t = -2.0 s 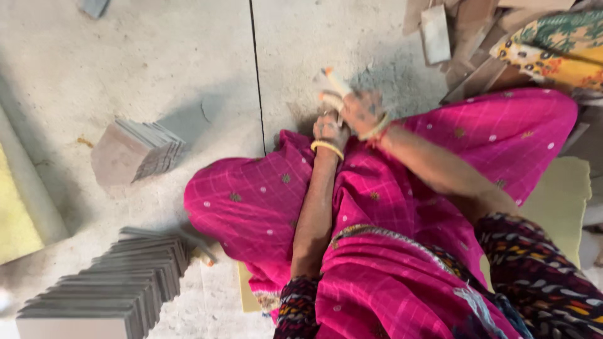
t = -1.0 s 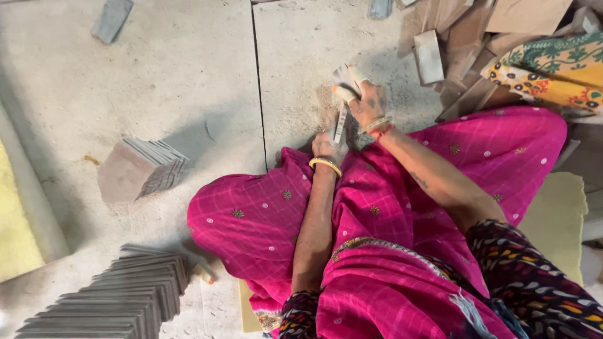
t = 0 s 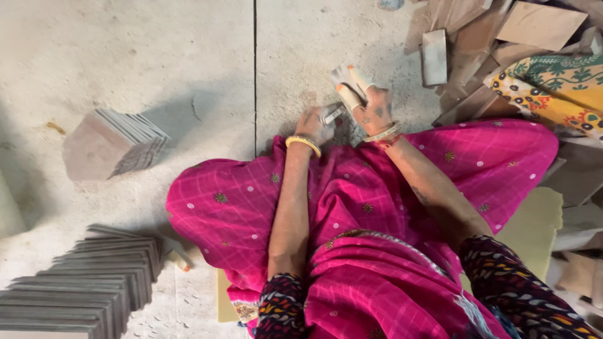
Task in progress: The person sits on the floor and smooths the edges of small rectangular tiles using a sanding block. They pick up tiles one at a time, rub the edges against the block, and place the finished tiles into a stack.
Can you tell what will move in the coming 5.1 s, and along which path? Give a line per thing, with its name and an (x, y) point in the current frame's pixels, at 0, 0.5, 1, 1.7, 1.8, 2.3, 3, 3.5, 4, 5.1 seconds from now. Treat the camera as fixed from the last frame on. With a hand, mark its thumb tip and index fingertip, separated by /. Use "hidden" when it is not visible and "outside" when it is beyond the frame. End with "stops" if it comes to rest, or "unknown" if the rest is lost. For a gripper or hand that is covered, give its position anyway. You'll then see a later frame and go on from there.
blue-grey sanding block: (348, 85) (348, 77) (355, 87) (346, 80) (344, 80) (347, 84) (354, 78) (334, 92) (333, 93) (357, 80)
right hand: (349, 90)/(355, 79) (357, 91)/(360, 83) (352, 89)/(360, 72) (341, 84)/(346, 67) (342, 85)/(347, 69) (345, 87)/(348, 69) (356, 80)/(355, 61) (335, 100)/(334, 82) (332, 96)/(335, 81) (353, 86)/(363, 92)

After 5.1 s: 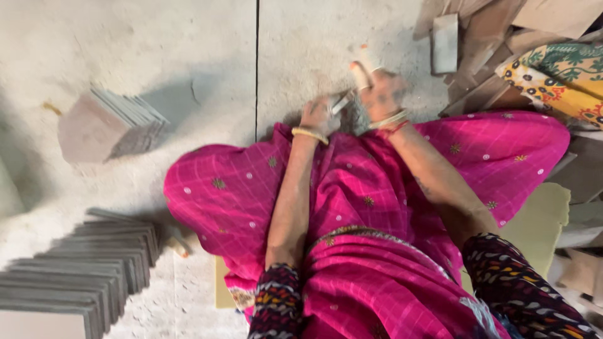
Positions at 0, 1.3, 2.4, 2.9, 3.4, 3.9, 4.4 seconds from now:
blue-grey sanding block: (363, 68) (348, 79) (345, 68) (339, 74) (349, 67) (350, 78) (373, 77)
right hand: (358, 74)/(369, 81) (358, 92)/(360, 74) (349, 85)/(353, 71) (351, 77)/(349, 59) (359, 73)/(359, 57) (360, 84)/(360, 68) (373, 79)/(382, 64)

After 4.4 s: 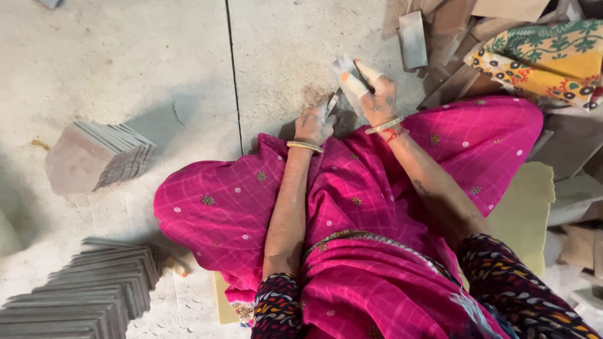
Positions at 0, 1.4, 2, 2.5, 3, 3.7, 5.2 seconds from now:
small grey-brown tile: (332, 104) (329, 114) stops
blue-grey sanding block: (350, 79) (324, 80) (354, 78) (338, 85) (344, 85) (332, 86) (321, 84)
left hand: (335, 117)/(329, 102) (333, 126)/(334, 107) (325, 134)/(331, 96) (326, 134)/(333, 102) (329, 134)/(340, 104) (332, 130)/(342, 107) (338, 114)/(334, 98)
right hand: (350, 81)/(357, 65) (335, 89)/(337, 75) (352, 72)/(357, 60) (339, 93)/(343, 77) (341, 90)/(343, 74) (343, 93)/(346, 83) (336, 85)/(336, 74)

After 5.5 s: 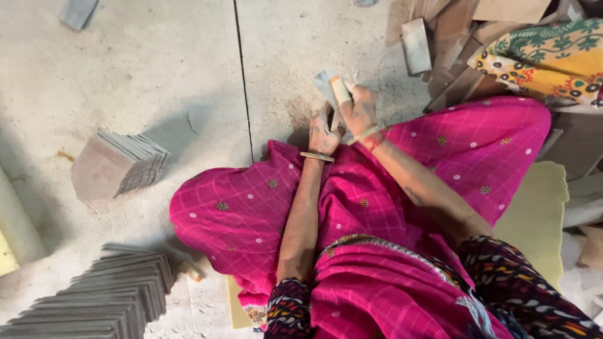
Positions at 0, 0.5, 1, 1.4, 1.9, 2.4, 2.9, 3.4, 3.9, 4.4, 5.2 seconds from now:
small grey-brown tile: (335, 120) (329, 123) (340, 120) (341, 117) (342, 118) (313, 121) (321, 121) (323, 121) (322, 125) (322, 123) (330, 120)
blue-grey sanding block: (329, 89) (318, 96) (331, 91) (336, 86) (360, 85) (327, 101) (330, 99) (343, 103) (330, 99) (331, 102) (344, 103)
left hand: (342, 125)/(338, 100) (340, 120)/(337, 111) (343, 121)/(339, 118) (343, 122)/(342, 109) (345, 126)/(345, 110) (315, 128)/(313, 119) (319, 128)/(321, 117) (320, 130)/(320, 123) (317, 134)/(317, 122) (322, 131)/(320, 116) (327, 130)/(329, 122)
right hand: (344, 86)/(343, 77) (337, 96)/(332, 84) (345, 97)/(343, 86) (351, 95)/(354, 90) (365, 89)/(367, 79) (331, 110)/(336, 93) (330, 104)/(334, 90) (343, 109)/(345, 95) (328, 104)/(331, 91) (332, 105)/(334, 92) (347, 108)/(351, 91)

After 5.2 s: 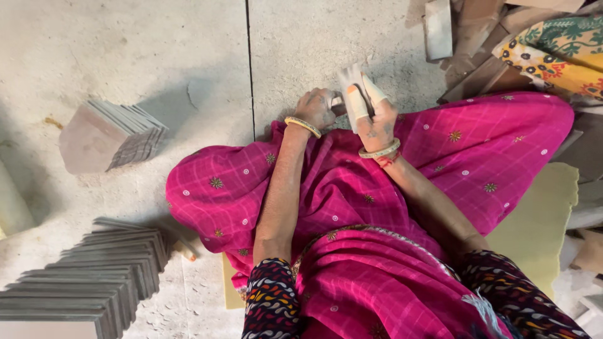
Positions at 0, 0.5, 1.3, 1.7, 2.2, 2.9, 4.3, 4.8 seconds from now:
small grey-brown tile: (336, 104) (342, 104) (336, 102) (331, 105) (324, 108) (330, 112) (334, 94) (323, 118)
blue-grey sanding block: (355, 87) (354, 83) (344, 81) (342, 91) (339, 81) (347, 81) (368, 79) (325, 87)
left hand: (333, 114)/(336, 106) (336, 113)/(338, 100) (337, 110)/(336, 95) (333, 112)/(338, 102) (322, 121)/(324, 108) (328, 115)/(334, 108) (340, 101)/(342, 82) (331, 119)/(326, 113)
right hand: (357, 92)/(363, 74) (349, 89)/(357, 70) (347, 84)/(350, 66) (354, 100)/(356, 84) (340, 91)/(343, 79) (351, 88)/(355, 74) (376, 87)/(374, 73) (335, 105)/(339, 90)

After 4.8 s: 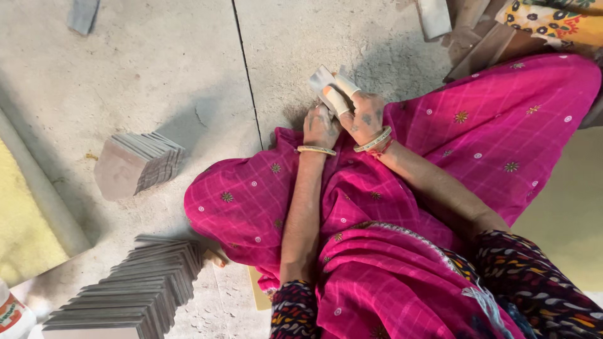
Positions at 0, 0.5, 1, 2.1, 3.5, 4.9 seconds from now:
small grey-brown tile: (332, 115) (339, 114) (334, 104) (347, 113) (331, 112) (344, 95)
blue-grey sanding block: (326, 85) (325, 78) (324, 66) (328, 84) (325, 93) (356, 69)
left hand: (339, 114)/(334, 110) (345, 115)/(339, 110) (340, 110)/(333, 97) (353, 114)/(351, 105) (342, 120)/(336, 114) (336, 113)/(340, 84)
right hand: (339, 101)/(341, 84) (343, 87)/(340, 68) (341, 80)/(338, 64) (345, 92)/(341, 77) (335, 102)/(335, 87) (371, 71)/(368, 58)

